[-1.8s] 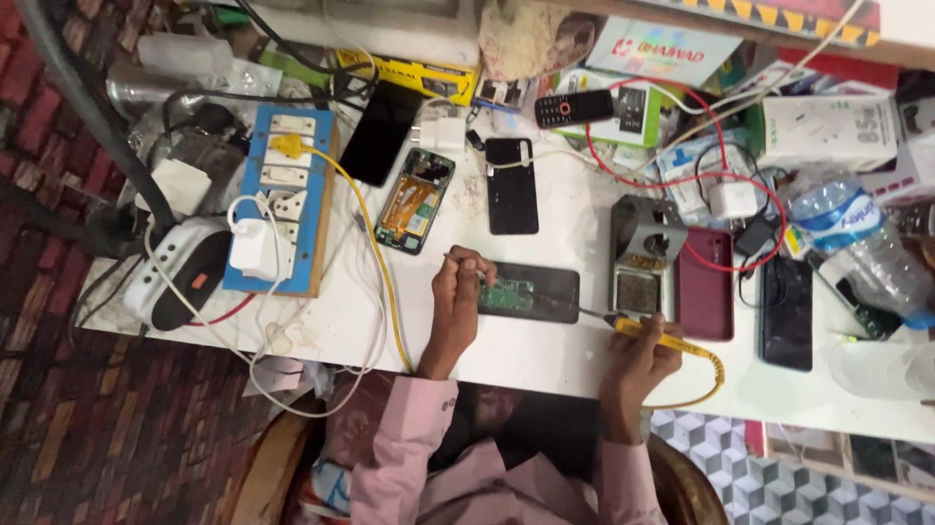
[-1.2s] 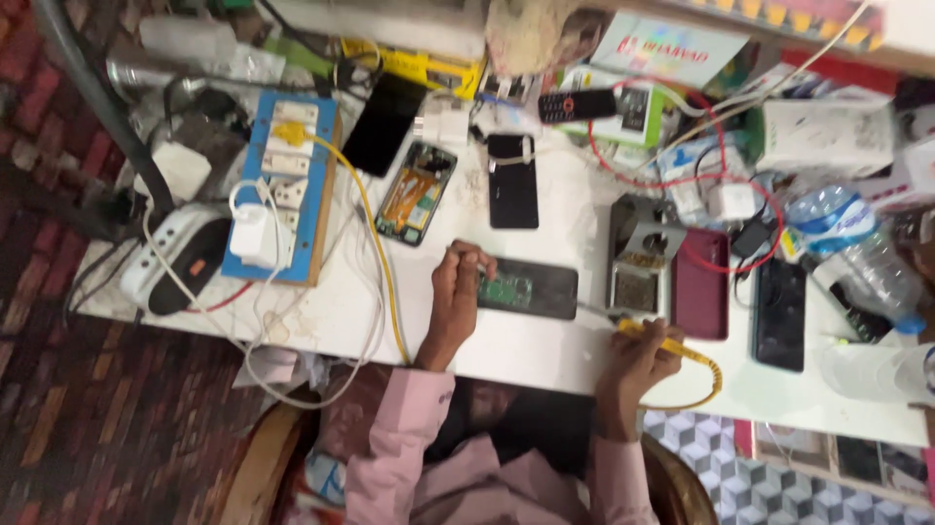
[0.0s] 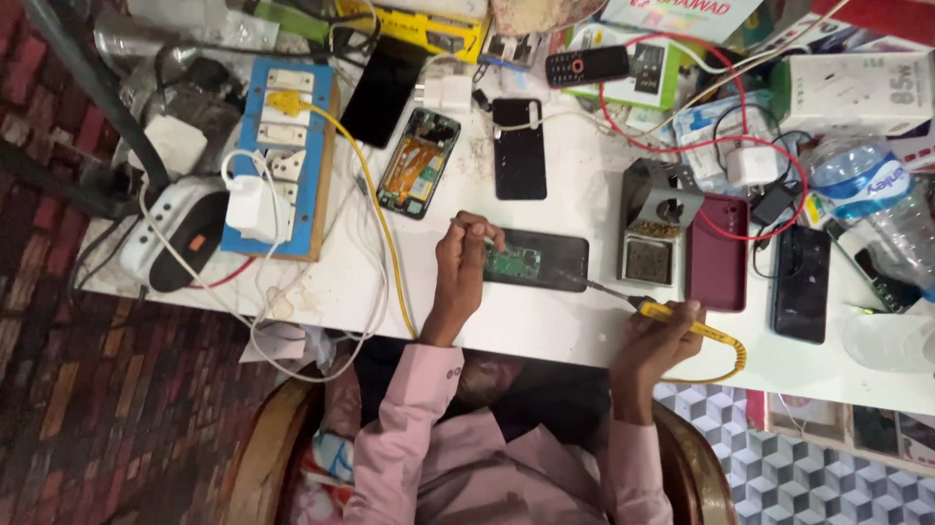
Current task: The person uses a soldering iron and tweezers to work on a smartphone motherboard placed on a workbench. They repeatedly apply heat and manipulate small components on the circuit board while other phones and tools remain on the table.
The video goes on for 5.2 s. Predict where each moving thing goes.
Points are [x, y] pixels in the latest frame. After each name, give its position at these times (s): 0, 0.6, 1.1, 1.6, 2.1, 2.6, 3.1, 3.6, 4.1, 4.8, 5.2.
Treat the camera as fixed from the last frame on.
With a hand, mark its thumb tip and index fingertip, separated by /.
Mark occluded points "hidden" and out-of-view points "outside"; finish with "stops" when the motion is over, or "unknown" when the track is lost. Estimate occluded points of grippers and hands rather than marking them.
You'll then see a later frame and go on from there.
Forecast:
yellow soldering iron: [656, 311] [634, 307] [635, 304] [640, 306] [648, 302] [660, 283] [645, 296] [642, 295] [639, 296] [641, 297] [638, 308]
right hand: [698, 306]/[667, 315] [664, 295]/[651, 310] [669, 293]/[651, 303] [674, 298]/[651, 304] [675, 303]/[660, 300] [694, 285]/[673, 288] [673, 282]/[655, 297] [673, 284]/[654, 296] [667, 284]/[652, 297] [671, 288]/[660, 295] [671, 295]/[653, 310]

